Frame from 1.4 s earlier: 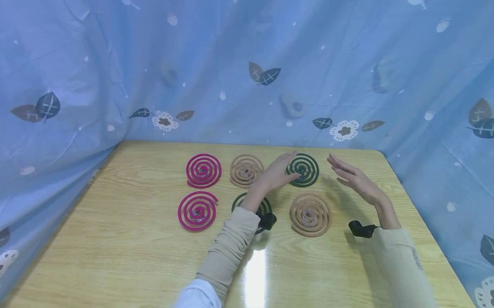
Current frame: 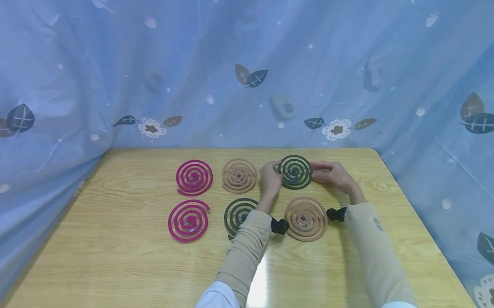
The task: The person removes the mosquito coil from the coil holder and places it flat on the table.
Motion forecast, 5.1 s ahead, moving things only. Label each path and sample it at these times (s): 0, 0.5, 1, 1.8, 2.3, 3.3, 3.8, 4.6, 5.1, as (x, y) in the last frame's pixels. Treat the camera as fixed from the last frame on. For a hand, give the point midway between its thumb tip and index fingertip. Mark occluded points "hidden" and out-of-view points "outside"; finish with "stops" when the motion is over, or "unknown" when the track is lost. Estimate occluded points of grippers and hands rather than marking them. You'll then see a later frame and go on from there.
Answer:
dark green mosquito coil: (295, 172) (296, 173) (295, 172) (296, 168) (300, 168) (315, 170) (321, 173) (329, 166) (330, 166)
left hand: (283, 168) (283, 169) (282, 169) (284, 166) (288, 168) (303, 171) (306, 172) (315, 164) (314, 165)
right hand: (314, 171) (315, 172) (314, 171) (315, 167) (319, 169) (335, 173) (340, 174) (351, 167) (349, 169)

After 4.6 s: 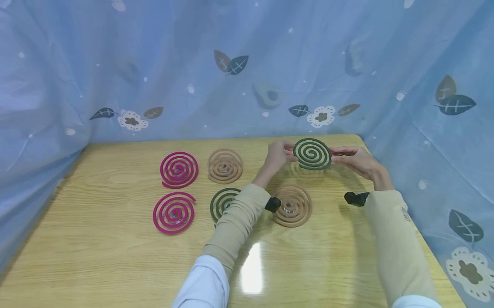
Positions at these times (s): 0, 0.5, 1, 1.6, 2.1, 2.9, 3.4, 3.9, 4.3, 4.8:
dark green mosquito coil: (312, 154) (313, 155) (312, 158) (313, 160) (312, 162) stops
left hand: (299, 153) (299, 154) (299, 158) (301, 160) (300, 162) (299, 165) (297, 166) (301, 153) (299, 158) (284, 180)
right hand: (334, 155) (333, 157) (331, 159) (332, 162) (331, 163) (329, 164) (328, 163) (334, 159) (332, 163) (319, 185)

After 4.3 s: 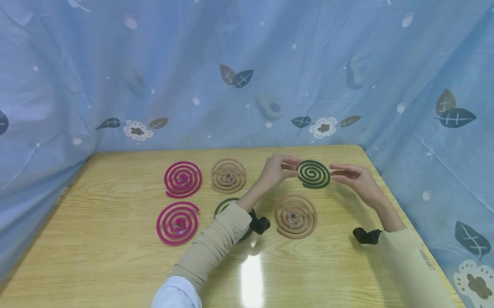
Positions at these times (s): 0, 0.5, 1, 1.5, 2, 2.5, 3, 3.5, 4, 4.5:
tan mosquito coil: (296, 216) (296, 216) (296, 216) (296, 216) (296, 217) (296, 217) (299, 214) (305, 215) (316, 218) (326, 217)
left hand: (302, 168) (287, 189) (272, 211) (280, 214) (282, 215) (283, 214) (284, 212) (289, 214) (300, 217) (311, 217)
right hand: (335, 173) (323, 195) (324, 214) (319, 215) (317, 214) (318, 216) (321, 215) (327, 218) (339, 220) (348, 221)

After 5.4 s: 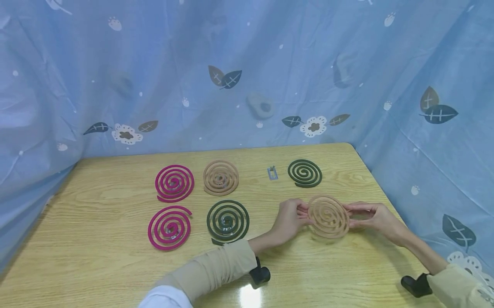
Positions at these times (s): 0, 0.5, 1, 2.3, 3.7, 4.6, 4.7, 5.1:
tan mosquito coil: (328, 216) (329, 217) (328, 221) (315, 216) stops
left hand: (314, 217) (316, 216) (316, 223) (307, 216) (308, 214) (265, 208) (254, 208) (223, 216)
right hand: (350, 217) (349, 218) (349, 220) (334, 218) (340, 216) (300, 211) (291, 213) (265, 221)

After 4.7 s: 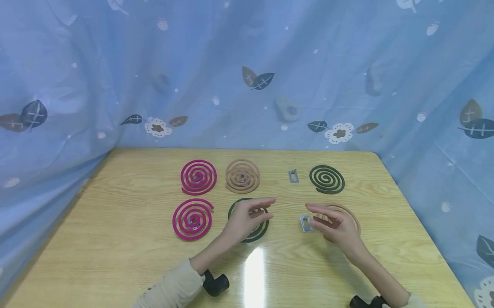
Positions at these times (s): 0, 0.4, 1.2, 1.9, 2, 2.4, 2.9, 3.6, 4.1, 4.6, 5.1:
dark green mosquito coil: (249, 220) (249, 220) (248, 220) (249, 221) (249, 221) (249, 221) (248, 220) (254, 225) (258, 227) (265, 232) (273, 230)
left hand: (276, 208) (244, 213) (233, 217) (234, 219) (234, 219) (233, 220) (232, 220) (237, 224) (242, 227) (248, 231) (257, 231)
right hand: (312, 217) (284, 222) (269, 218) (269, 220) (269, 220) (269, 221) (268, 221) (274, 224) (280, 227) (286, 231) (294, 232)

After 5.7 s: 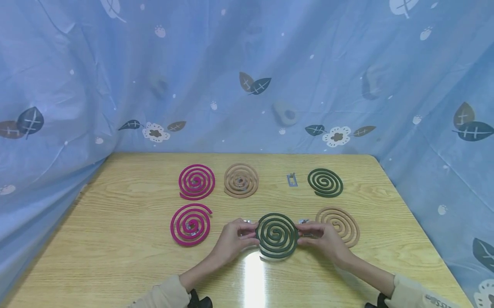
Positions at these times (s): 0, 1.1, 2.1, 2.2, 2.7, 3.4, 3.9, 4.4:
left hand: (261, 236) (262, 238) (260, 235) (260, 235) (260, 236) (261, 234) (261, 235) (259, 215)
right hand: (298, 237) (297, 240) (296, 237) (296, 236) (296, 236) (296, 236) (300, 235) (292, 214)

